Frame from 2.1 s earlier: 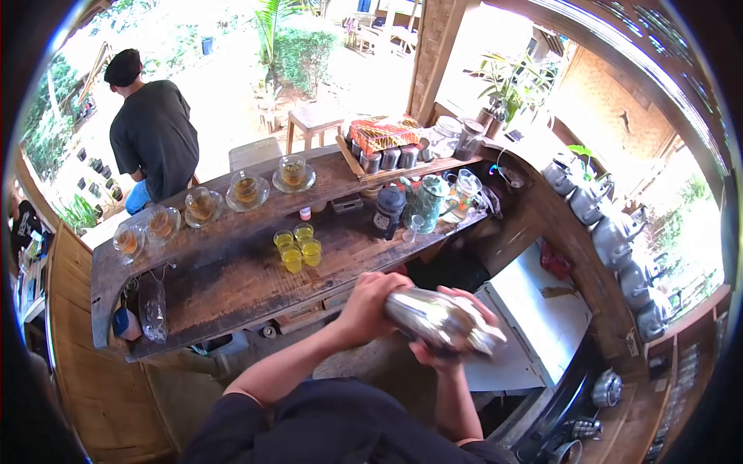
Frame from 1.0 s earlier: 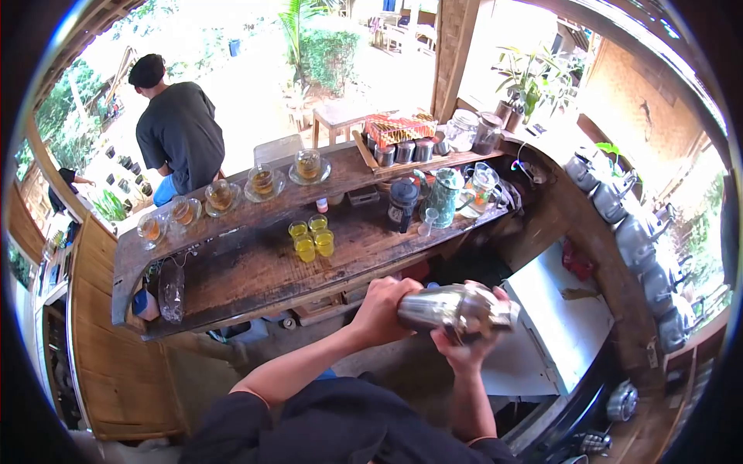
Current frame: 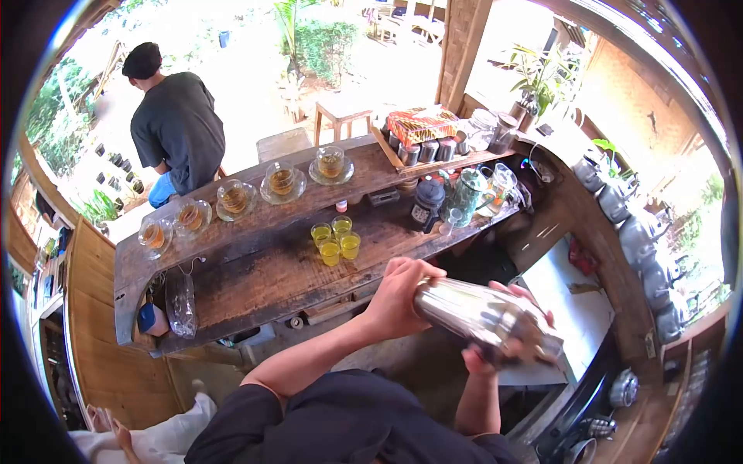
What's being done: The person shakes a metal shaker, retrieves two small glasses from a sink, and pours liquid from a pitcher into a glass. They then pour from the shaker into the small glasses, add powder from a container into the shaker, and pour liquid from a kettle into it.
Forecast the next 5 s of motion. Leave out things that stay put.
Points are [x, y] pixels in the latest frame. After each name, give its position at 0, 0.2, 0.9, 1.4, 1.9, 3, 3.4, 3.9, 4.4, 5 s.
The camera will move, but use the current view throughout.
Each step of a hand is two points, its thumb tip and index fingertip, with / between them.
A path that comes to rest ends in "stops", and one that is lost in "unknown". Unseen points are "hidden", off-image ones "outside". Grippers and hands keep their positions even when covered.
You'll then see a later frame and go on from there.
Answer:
stainless steel cocktail shaker: [485, 322] [446, 302] [490, 335] [514, 337] [535, 343] [540, 366] [559, 376] [560, 378] [555, 384] [504, 325]
left hand: [437, 307]/[432, 272] [416, 305]/[412, 273] [436, 303]/[441, 277] [462, 319]/[463, 288] [484, 328]/[494, 304] [502, 348]/[511, 326] [514, 350]/[531, 325] [518, 349]/[536, 327] [517, 349]/[534, 329] [478, 339]/[486, 313]
right hand: [459, 359]/[548, 303] [419, 327]/[500, 286] [452, 363]/[548, 316] [482, 365]/[558, 312] [499, 370]/[578, 329] [511, 389]/[580, 363] [534, 408]/[602, 369] [529, 408]/[602, 371] [544, 402]/[596, 361] [480, 344]/[539, 315]

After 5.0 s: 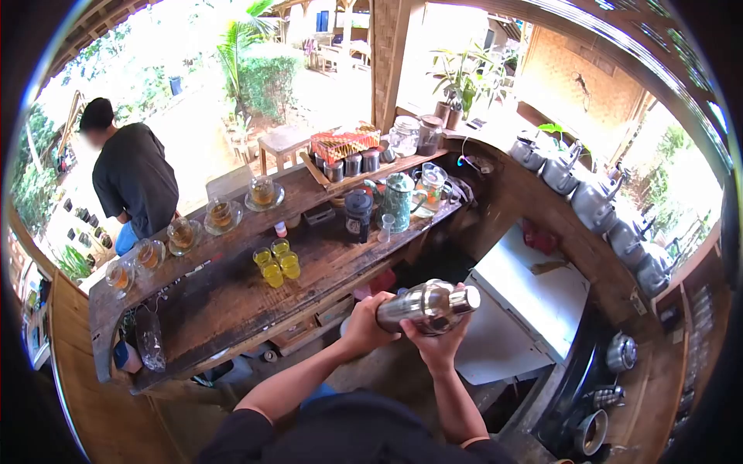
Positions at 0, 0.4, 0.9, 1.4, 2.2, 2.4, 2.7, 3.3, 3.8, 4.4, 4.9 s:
stainless steel cocktail shaker: [426, 306] [433, 310] [419, 309] [420, 306] [457, 324] [428, 307] [443, 314] [415, 306] [407, 309] [399, 310] [388, 303]
left hand: [407, 326]/[406, 298] [408, 323]/[407, 293] [393, 321]/[391, 297] [395, 322]/[393, 297] [411, 314]/[412, 285] [396, 322]/[394, 295] [402, 313]/[402, 283] [390, 326]/[390, 299] [381, 323]/[377, 298] [367, 328]/[358, 299] [360, 321]/[345, 297]
right hand: [401, 328]/[462, 289] [406, 340]/[483, 293] [394, 336]/[465, 296] [395, 327]/[462, 291] [417, 354]/[502, 305] [400, 332]/[469, 289] [402, 340]/[484, 291] [390, 326]/[447, 287] [382, 327]/[441, 289] [378, 336]/[440, 282] [371, 333]/[428, 275]

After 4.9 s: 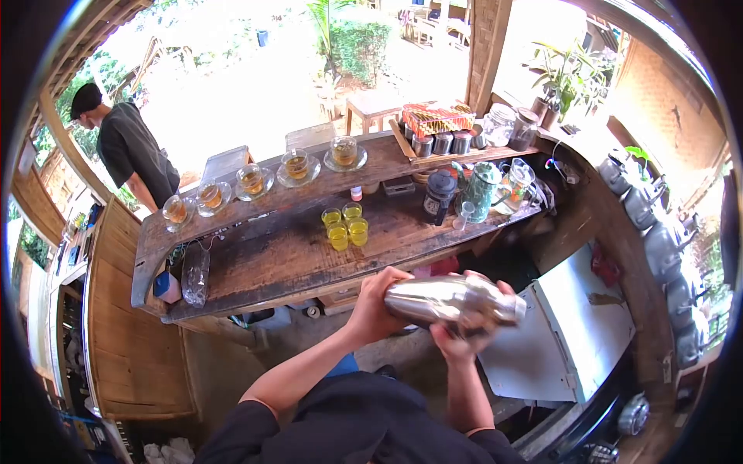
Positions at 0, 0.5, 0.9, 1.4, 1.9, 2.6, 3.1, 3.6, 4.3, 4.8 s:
stainless steel cocktail shaker: [453, 303] [470, 313] [436, 292] [396, 278] [344, 274] [268, 307] [279, 310] [299, 308] [295, 306] [263, 311]
left hand: [418, 312]/[410, 284] [434, 315]/[429, 280] [414, 316]/[410, 282] [372, 297]/[371, 260] [325, 296]/[330, 258] [279, 279]/[274, 249] [287, 284]/[289, 251] [298, 291]/[299, 261] [298, 291]/[304, 258] [286, 281]/[287, 246]
right hand: [427, 332]/[501, 284] [434, 339]/[519, 295] [409, 306]/[474, 271] [355, 293]/[441, 262] [301, 283]/[373, 260] [224, 320]/[286, 309] [233, 313]/[283, 317] [252, 314]/[308, 308] [247, 303]/[307, 297] [219, 316]/[270, 325]

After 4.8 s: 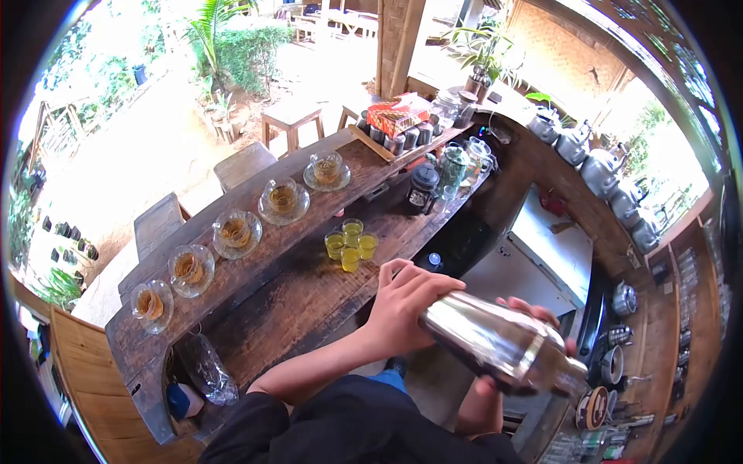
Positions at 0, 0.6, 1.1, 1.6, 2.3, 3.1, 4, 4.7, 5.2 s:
stainless steel cocktail shaker: [499, 343] [469, 319] [459, 303] [465, 298] [505, 335] [476, 309] [489, 277] [576, 268] [580, 267]
left hand: [444, 317]/[455, 284] [426, 319]/[435, 283] [428, 305]/[430, 274] [433, 307]/[440, 274] [457, 309]/[469, 278] [438, 316]/[443, 283] [459, 293]/[458, 263] [539, 256]/[546, 233] [546, 258]/[555, 237]
right hand: [455, 388]/[563, 327] [427, 355]/[512, 303] [429, 338]/[513, 296] [436, 327]/[518, 293] [473, 371]/[565, 322] [452, 333]/[519, 291] [486, 297]/[527, 258] [579, 291]/[611, 250] [587, 289]/[612, 244]

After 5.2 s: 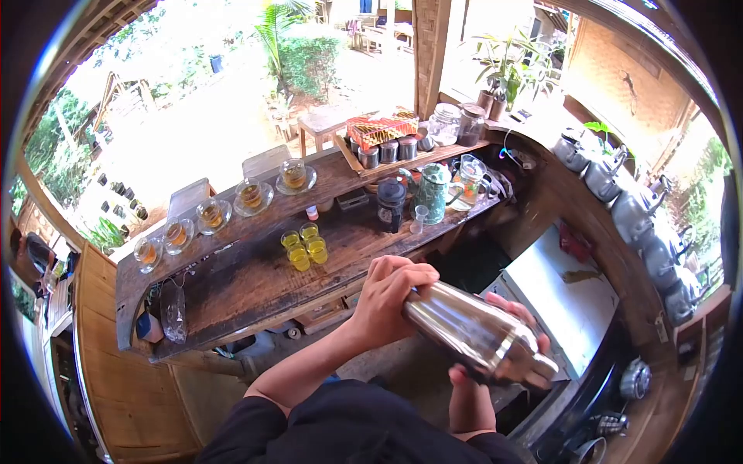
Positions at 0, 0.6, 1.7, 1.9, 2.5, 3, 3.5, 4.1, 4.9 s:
stainless steel cocktail shaker: [477, 333] [451, 301] [392, 249] [376, 237] [364, 220] stops
left hand: [425, 303]/[425, 276] [422, 312]/[419, 284] [373, 276]/[365, 247] [361, 255]/[354, 227] [353, 222]/[349, 216] [352, 258]/[349, 246] [351, 350]/[353, 343] [376, 412]/[384, 406] unknown
right hand: [437, 368]/[538, 314] [424, 323]/[493, 291] [367, 245]/[401, 227] [354, 237]/[382, 221] [348, 225]/[370, 203] [358, 268]/[388, 251] [383, 407]/[398, 414] outside unknown

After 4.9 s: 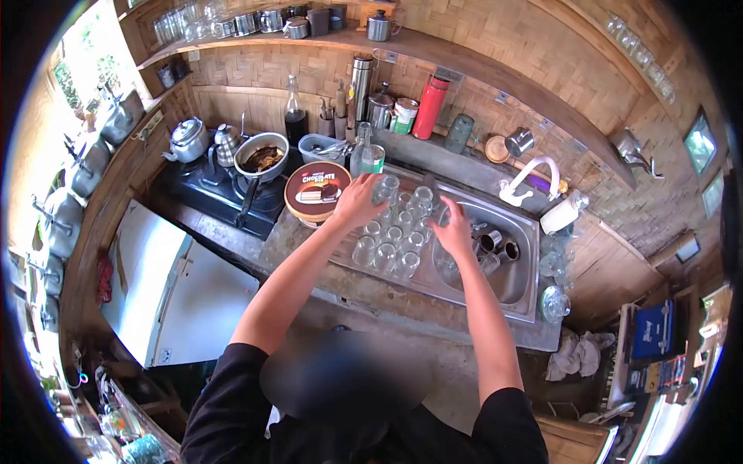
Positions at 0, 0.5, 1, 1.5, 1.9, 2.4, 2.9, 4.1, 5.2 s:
small clear glass: [388, 189] [390, 187] [361, 185] [287, 382] outside outside outside outside outside
small clear glass: [421, 200] [418, 199] [436, 190] [357, 313] [287, 422] outside outside outside outside
left hand: [385, 205]/[381, 177] [391, 200]/[397, 175] [365, 200]/[355, 179] [286, 394]/[281, 392] outside outside outside outside outside
right hand: [428, 223]/[442, 199] [409, 206]/[415, 184] [450, 189]/[449, 186] [366, 296]/[350, 305] [287, 423]/[281, 419] outside outside outside outside

